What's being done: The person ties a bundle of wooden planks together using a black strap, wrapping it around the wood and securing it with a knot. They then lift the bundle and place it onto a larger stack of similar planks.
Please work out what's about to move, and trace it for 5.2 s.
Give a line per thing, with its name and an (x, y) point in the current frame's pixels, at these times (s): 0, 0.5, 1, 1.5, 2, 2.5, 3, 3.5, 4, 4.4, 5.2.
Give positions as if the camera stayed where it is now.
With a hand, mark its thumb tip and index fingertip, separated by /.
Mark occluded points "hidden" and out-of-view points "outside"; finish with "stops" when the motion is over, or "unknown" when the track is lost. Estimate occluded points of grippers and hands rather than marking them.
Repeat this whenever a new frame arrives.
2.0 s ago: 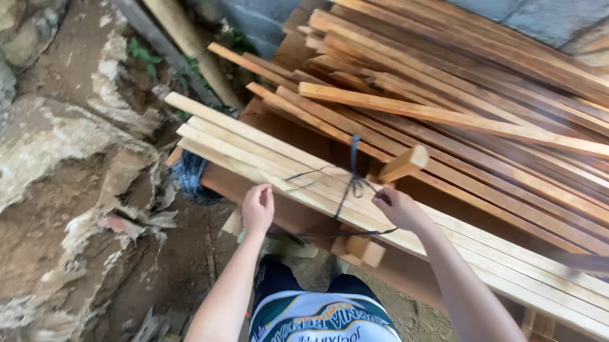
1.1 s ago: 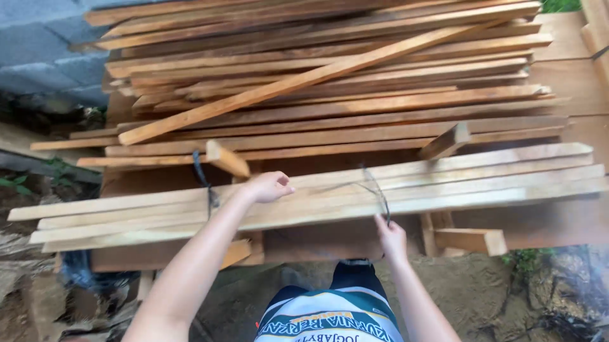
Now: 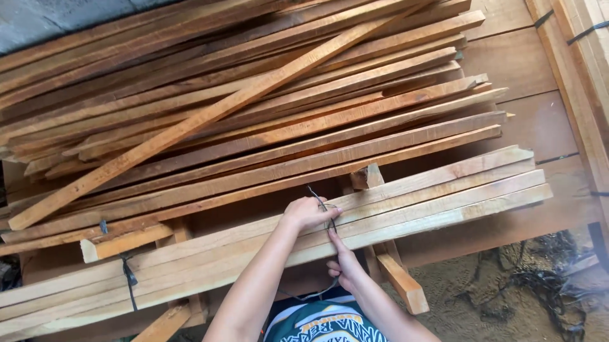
black tying strap: (334, 231) (342, 257) (289, 244) (287, 260) (285, 298) (304, 290) (322, 283) (333, 190) (329, 166) (319, 190) (331, 207)
left hand: (341, 211)/(322, 215) (296, 222)/(291, 212) (293, 234)/(297, 229) (240, 234)/(242, 229) (275, 218)/(275, 214) (333, 196)/(313, 206) (333, 201)/(325, 207) (334, 192)/(337, 190) (327, 171)/(319, 162) (324, 164)/(330, 179) (328, 167)/(336, 182)
right hand: (333, 231)/(325, 243) (336, 261)/(335, 267) (293, 262)/(290, 262) (322, 263)/(322, 261) (329, 250)/(335, 249) (356, 231)/(336, 227) (352, 233)/(332, 232) (341, 248)/(329, 251) (339, 265)/(337, 263) (345, 249)/(347, 263) (332, 225)/(323, 227)

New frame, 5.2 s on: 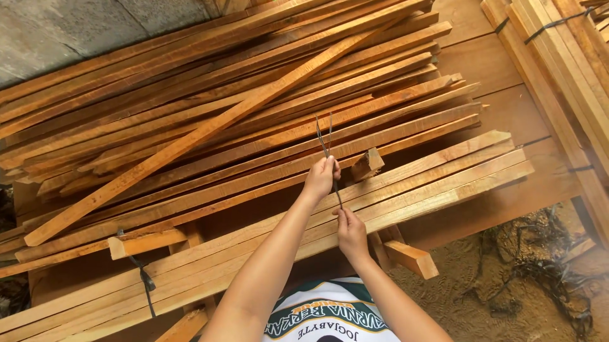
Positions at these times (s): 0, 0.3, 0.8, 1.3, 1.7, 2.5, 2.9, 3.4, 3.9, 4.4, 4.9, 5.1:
black tying strap: (338, 195) (343, 186) (334, 196) (324, 195) (331, 189) (323, 186) (332, 186) (334, 197) stops
left hand: (332, 157)/(341, 171) (328, 174)/(335, 183) (328, 181)/(334, 192) (319, 178)/(327, 188) (322, 182)/(328, 189) (335, 184)/(333, 175) (331, 183)/(332, 192) (321, 184)/(327, 189) (327, 193)/(330, 194) (328, 192)/(328, 195) stops
right hand: (341, 212)/(332, 215) (346, 195)/(334, 201) (317, 156)/(314, 161) (330, 203)/(327, 203) (335, 197)/(330, 198) (331, 196)/(329, 202) (334, 194)/(328, 195) (337, 188)/(331, 192) (333, 201)/(330, 189) (333, 209)/(329, 212) (331, 204)/(331, 193) (331, 194)/(329, 193)

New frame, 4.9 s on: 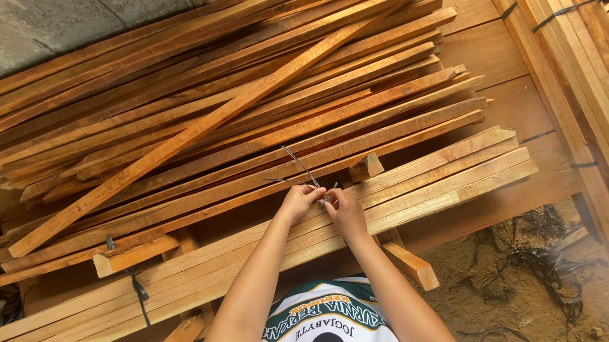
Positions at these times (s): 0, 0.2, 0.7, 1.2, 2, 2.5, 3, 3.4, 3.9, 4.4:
left hand: (325, 191)/(324, 196) (323, 189)/(324, 195) (324, 184)/(320, 189) (332, 195)/(332, 195) (317, 182)/(323, 187) (315, 182)/(322, 186) (316, 183)/(323, 188) (312, 186)/(318, 191) (311, 191)/(318, 195) (317, 187)/(316, 186)
right hand: (327, 206)/(327, 196) (327, 198)/(325, 197) (331, 212)/(331, 217) (329, 209)/(331, 213) (331, 195)/(334, 202) (336, 196)/(333, 204) (331, 199)/(330, 205) (330, 198)/(331, 201) (332, 198)/(336, 205) (326, 218)/(328, 226)

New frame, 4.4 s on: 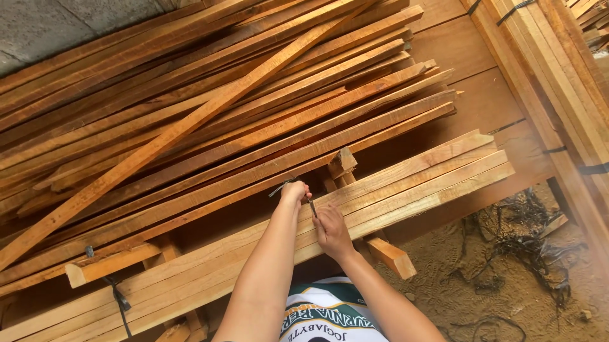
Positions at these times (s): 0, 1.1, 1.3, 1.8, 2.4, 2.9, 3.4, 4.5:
left hand: (305, 187)/(305, 187) (310, 264)/(304, 210) (311, 263)/(306, 210) (314, 201)/(314, 204) (318, 201)/(317, 199) (310, 185)/(312, 188) (306, 188)/(310, 190) (305, 187)/(309, 190)
right hand: (311, 217)/(314, 225) (313, 219)/(315, 223) (314, 215)/(315, 222) (313, 216)/(314, 221) (311, 217)/(314, 223) (310, 216)/(312, 223) (318, 213)/(315, 228) (310, 212)/(316, 207)

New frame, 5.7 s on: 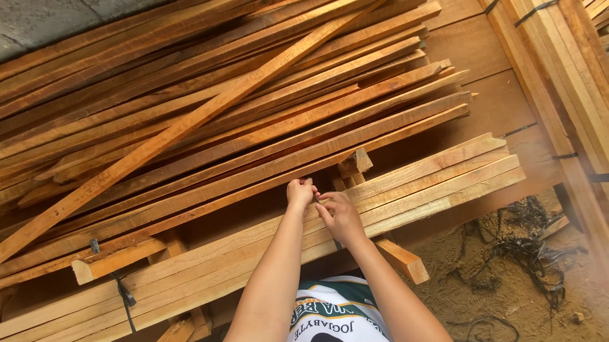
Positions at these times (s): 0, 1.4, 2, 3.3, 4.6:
black tying strap: (318, 200) (326, 205) (326, 206) (327, 199) (327, 209)
left hand: (312, 182)/(315, 186) (308, 196)/(311, 195) (320, 196)/(319, 193) stops
right hand: (317, 206)/(322, 218) (316, 191)/(318, 193) (318, 186)/(321, 192) (328, 196)/(322, 194) (323, 199)/(319, 202)

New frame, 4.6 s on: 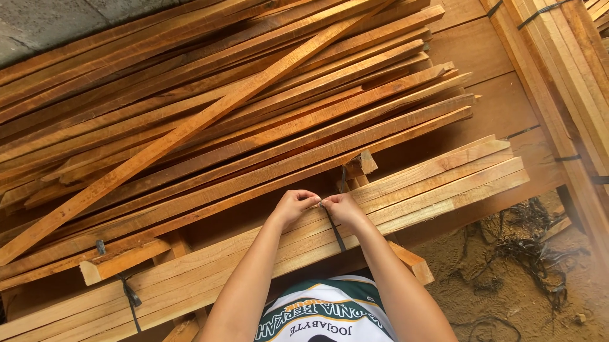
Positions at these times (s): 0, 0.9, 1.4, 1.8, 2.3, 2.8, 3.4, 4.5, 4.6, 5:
left hand: (320, 202)/(320, 200) (318, 200)/(319, 200) (318, 203)/(318, 201) (320, 205)/(320, 204) (316, 202)/(317, 201) (314, 193)/(313, 192) (315, 188)/(314, 186) (329, 200)/(327, 198) stops
right hand: (325, 203)/(320, 207) (313, 209)/(319, 213) (327, 204)/(326, 202) (327, 210)/(327, 209) (337, 223)/(338, 224) (330, 206)/(328, 206) (333, 202)/(337, 199) (312, 173)/(310, 180) (310, 173)/(309, 181) (314, 182)/(314, 185)

